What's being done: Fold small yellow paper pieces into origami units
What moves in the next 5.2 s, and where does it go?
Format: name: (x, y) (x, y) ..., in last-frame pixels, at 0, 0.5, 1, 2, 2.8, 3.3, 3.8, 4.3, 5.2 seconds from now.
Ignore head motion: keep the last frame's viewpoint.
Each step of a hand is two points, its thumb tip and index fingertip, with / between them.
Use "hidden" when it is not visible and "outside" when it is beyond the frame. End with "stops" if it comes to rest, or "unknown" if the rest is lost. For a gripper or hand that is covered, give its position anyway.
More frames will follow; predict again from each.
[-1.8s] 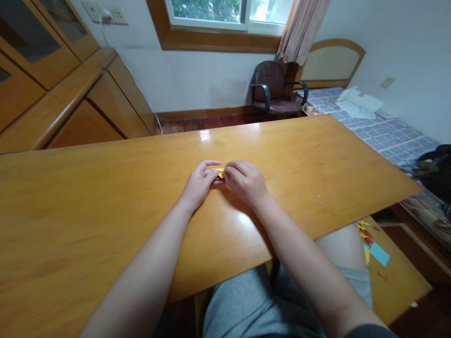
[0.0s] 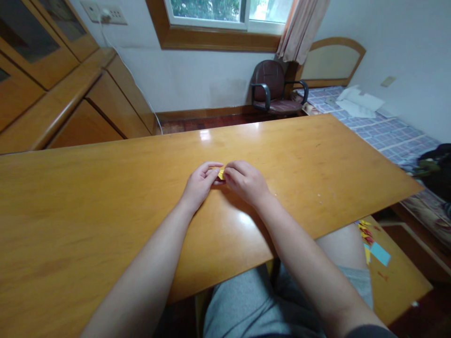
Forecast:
left hand: (221, 170)/(222, 167) (218, 170)/(219, 161) (218, 172)/(221, 160) (215, 167)/(217, 165) (224, 171)/(222, 172) (220, 168)/(217, 170) (224, 171)/(223, 175) (227, 173)/(224, 177) (223, 168)/(221, 174)
right hand: (227, 175)/(225, 177) (234, 165)/(232, 171) (225, 173)/(227, 175) (229, 166)/(229, 173) (225, 170)/(224, 172) (226, 172)/(228, 164) (227, 172)/(232, 165) (228, 171)/(232, 164) (225, 172)/(228, 169)

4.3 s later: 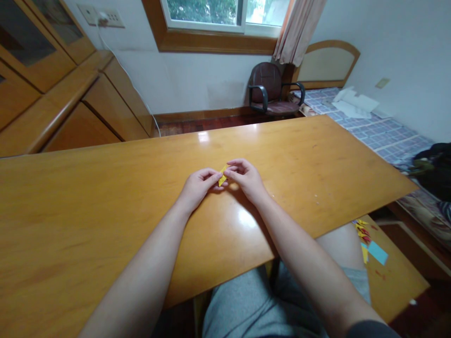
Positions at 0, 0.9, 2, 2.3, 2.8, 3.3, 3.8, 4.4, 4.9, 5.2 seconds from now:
yellow folded paper: (223, 176) (221, 172) (222, 169) (222, 168) (223, 167) (228, 169) (228, 168) (228, 168) (228, 170) (226, 174)

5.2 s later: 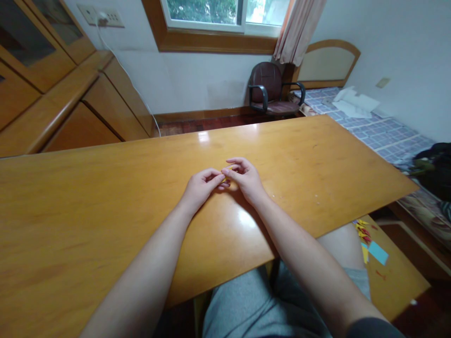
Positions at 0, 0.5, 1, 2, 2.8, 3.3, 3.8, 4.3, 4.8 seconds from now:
left hand: (227, 177)/(225, 179) (226, 176)/(223, 179) (227, 176)/(224, 179) (227, 178)/(223, 176) (225, 175)/(222, 175) (222, 172)/(220, 176) (219, 171)/(218, 177) (220, 171)/(219, 180) (224, 175)/(221, 177)
right hand: (225, 171)/(228, 163) (235, 162)/(238, 158) (229, 168)/(233, 160) (230, 167)/(236, 161) (231, 167)/(234, 160) (229, 169)/(229, 166) (228, 170)/(227, 168) (223, 175)/(224, 173) (225, 173)/(225, 171)

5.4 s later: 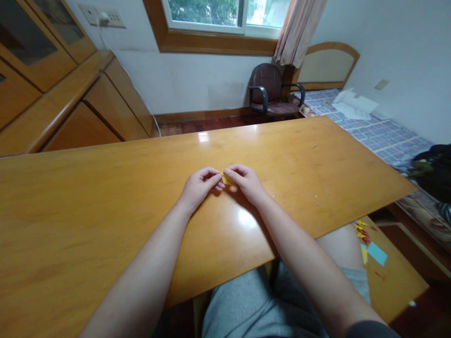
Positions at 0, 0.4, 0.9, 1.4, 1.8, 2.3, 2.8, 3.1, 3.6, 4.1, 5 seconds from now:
yellow folded paper: (225, 179) (226, 181) (225, 181) (223, 182) (223, 182) (222, 181) (222, 184) (219, 179) (219, 174) (219, 173) (223, 170)
left hand: (224, 177)/(221, 179) (225, 177)/(222, 179) (224, 175)/(222, 179) (220, 173)/(220, 179) (221, 174)/(220, 180) (219, 173)/(218, 180) (221, 175)/(218, 180) (217, 172)/(216, 177) (216, 170)/(214, 173) (220, 173)/(218, 176) (222, 174)/(223, 179)
right hand: (225, 172)/(225, 176) (223, 174)/(225, 177) (223, 174)/(226, 177) (222, 177)/(224, 178) (222, 176)/(225, 179) (220, 179)/(223, 183) (219, 180)/(222, 183) (219, 181)/(220, 183) (223, 176)/(224, 177) (225, 174)/(224, 170) (227, 172)/(227, 171)

